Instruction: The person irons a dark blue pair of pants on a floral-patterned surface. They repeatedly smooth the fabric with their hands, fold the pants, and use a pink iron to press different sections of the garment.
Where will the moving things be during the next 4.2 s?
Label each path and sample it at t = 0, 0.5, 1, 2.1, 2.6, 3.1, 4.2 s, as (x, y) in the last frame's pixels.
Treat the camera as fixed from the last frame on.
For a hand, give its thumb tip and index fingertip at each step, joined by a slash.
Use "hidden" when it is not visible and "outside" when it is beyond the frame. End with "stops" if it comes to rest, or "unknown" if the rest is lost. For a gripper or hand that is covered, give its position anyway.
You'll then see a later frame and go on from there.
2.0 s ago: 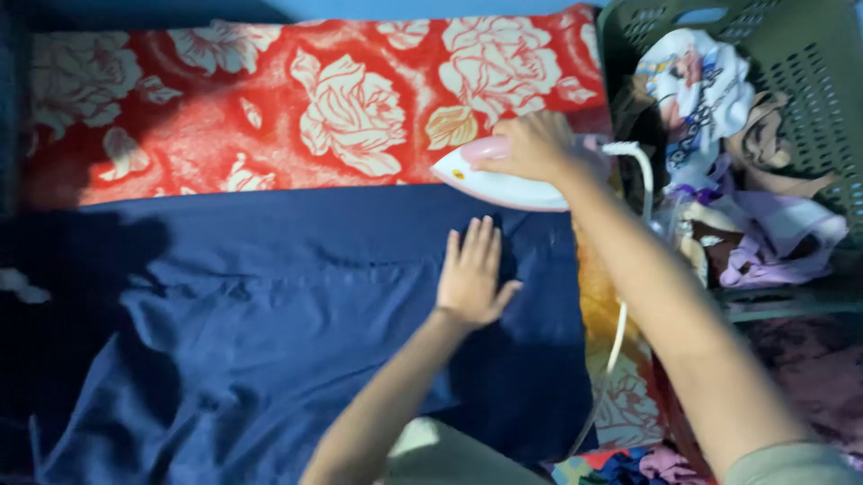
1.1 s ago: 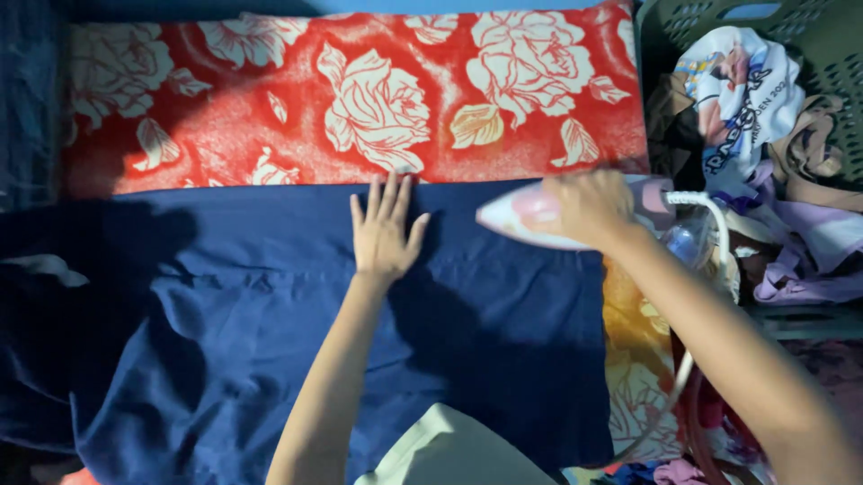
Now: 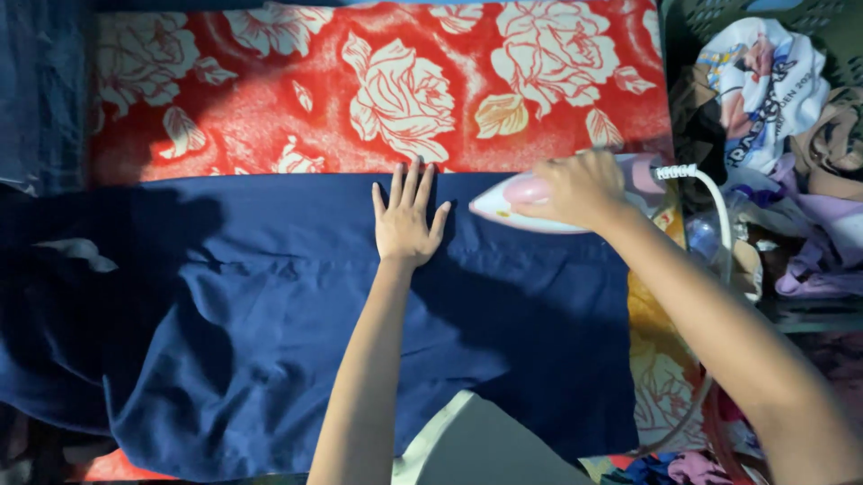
pink and white iron: (566, 198) (552, 182) (596, 193) (478, 227) (408, 232) (585, 210) (637, 307)
left hand: (448, 204)/(432, 166) (449, 204)/(432, 164) (452, 208)/(430, 166) (338, 255)/(304, 219) (328, 247)/(290, 220) stops
right hand: (515, 212)/(546, 180) (513, 175)/(558, 154) (553, 202)/(587, 171) (449, 226)/(484, 194) (387, 227)/(426, 195) (553, 164)/(601, 154) (639, 214)/(663, 243)

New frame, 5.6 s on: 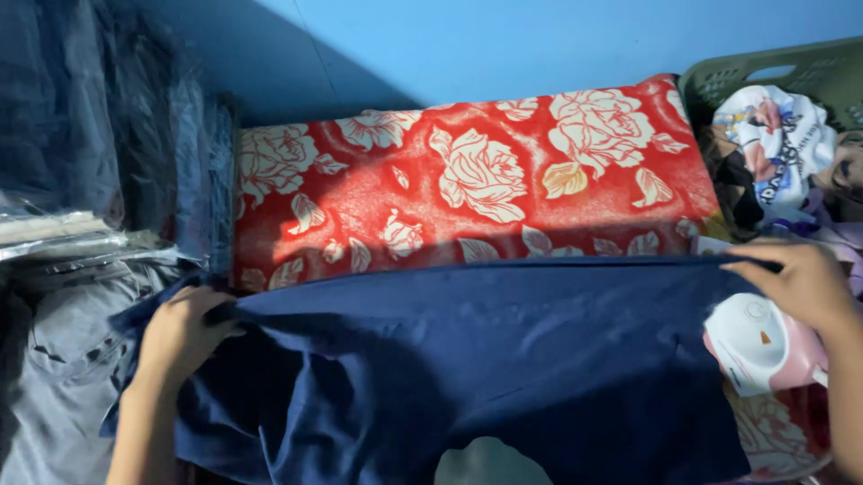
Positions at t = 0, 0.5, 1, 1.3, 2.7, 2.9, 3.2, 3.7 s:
pink and white iron: (762, 345) (762, 345) (762, 345) (762, 345) (761, 345) (745, 352) (763, 354) (763, 354)
dark blue pants: (438, 370) (457, 188) (458, 198) (454, 263) (446, 293) (428, 288) (425, 295) (422, 297)
left hand: (237, 329)/(235, 301) (36, 152)/(29, 90) (97, 315)/(94, 302) (212, 395)/(221, 361) (152, 318)/(158, 319) (49, 334)/(56, 352) (66, 342)/(77, 333) (136, 320)/(137, 327)
right hand: (729, 267)/(727, 252) (830, 11)/outside outside/(822, 259) (693, 387)/(669, 368) (785, 333)/(803, 359) (727, 323)/(748, 301) (652, 278)/(679, 256) (652, 237)/(676, 226)

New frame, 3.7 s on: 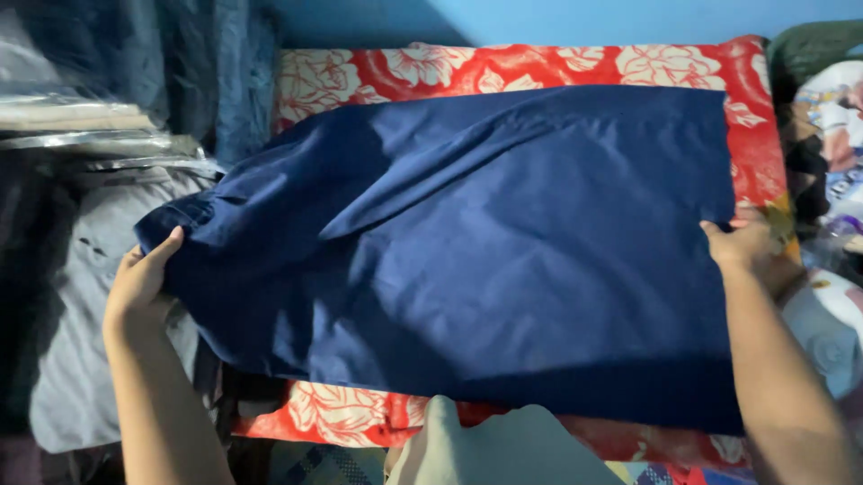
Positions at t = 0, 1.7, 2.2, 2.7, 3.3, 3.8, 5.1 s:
dark blue pants: (465, 249) (469, 265) (433, 272) (447, 262) (469, 260) (450, 260) (444, 263)
left hand: (183, 230)/(182, 238) (33, 239)/(51, 226) (89, 264)/(71, 284) (300, 235)/(278, 216) (452, 269)/(446, 229) (270, 266)/(278, 235) (241, 263)/(250, 218)

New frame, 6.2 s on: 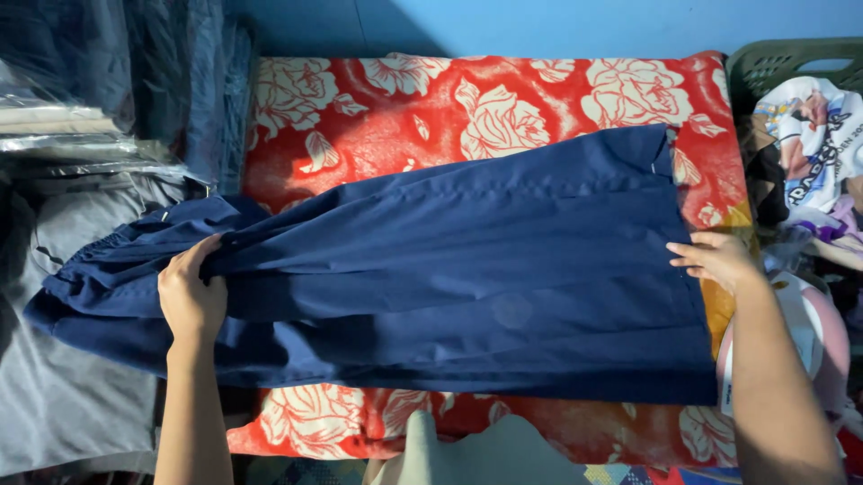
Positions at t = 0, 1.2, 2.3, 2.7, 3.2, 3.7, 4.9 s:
dark blue pants: (418, 280) (421, 267) (418, 290) (410, 293) (420, 290) (415, 292) (416, 298)
left hand: (209, 286)/(219, 237) (205, 283)/(214, 230) (220, 317)/(224, 265) (218, 320)/(218, 267) (215, 316)/(209, 288) (221, 315)/(217, 281) (213, 314)/(214, 283)
right hand: (670, 249)/(688, 234) (694, 228)/(712, 225) (691, 270)/(692, 255) (682, 260)/(687, 256) (408, 313)/(402, 296) (468, 305)/(464, 297) (649, 257)/(674, 258)

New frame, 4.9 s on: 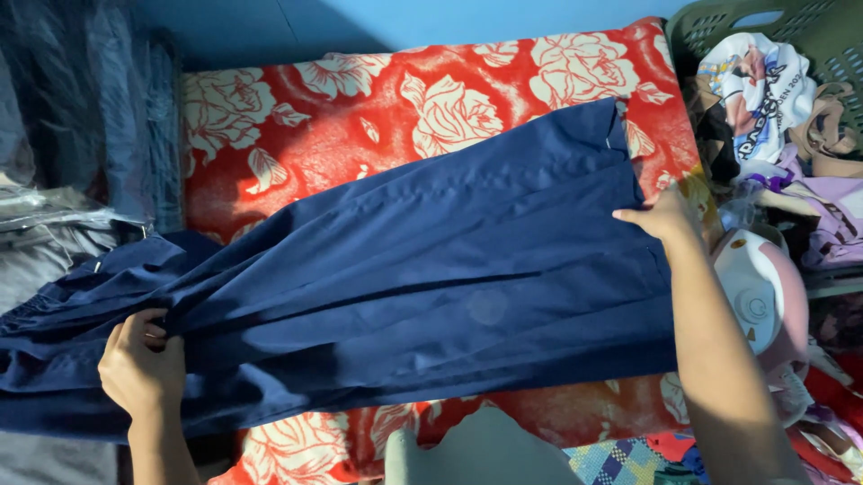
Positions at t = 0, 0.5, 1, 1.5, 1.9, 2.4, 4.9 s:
dark blue pants: (384, 294) (382, 290) (376, 287) (361, 295) (383, 294) (387, 298) (460, 126)
left hand: (168, 347)/(163, 314) (171, 345)/(167, 313) (167, 347)/(162, 315) (310, 289)/(306, 254) (582, 213)/(578, 191) (594, 212)/(601, 207) (104, 231)/(98, 223)
right hand: (614, 215)/(638, 213) (622, 195)/(637, 187) (647, 199)/(652, 208) (631, 226)/(655, 230) (649, 224)/(648, 220) (634, 209)/(632, 204) (812, 139)/(782, 142)

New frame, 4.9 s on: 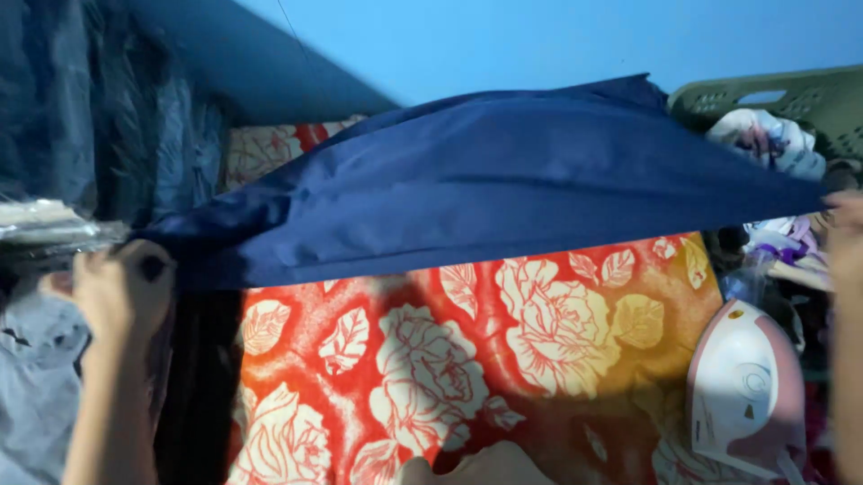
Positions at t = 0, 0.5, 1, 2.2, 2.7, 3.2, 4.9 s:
pink and white iron: (748, 391) (748, 391) (639, 399) (569, 420) stops
dark blue pants: (479, 182) (482, 203) (478, 191) (478, 191) (478, 191) (478, 191) (500, 154)
left hand: (156, 264)/(152, 257) (256, 327)/(238, 317) (389, 306)/(370, 272) (336, 317)/(345, 283) (336, 316)/(351, 285) (340, 317)/(343, 290) (239, 257)/(218, 216)
right hand: (840, 212)/(808, 212) (764, 287)/(782, 269) (623, 375)/(616, 338) (430, 285)/(426, 277) (397, 288)/(380, 279) (455, 267)/(439, 260) unknown

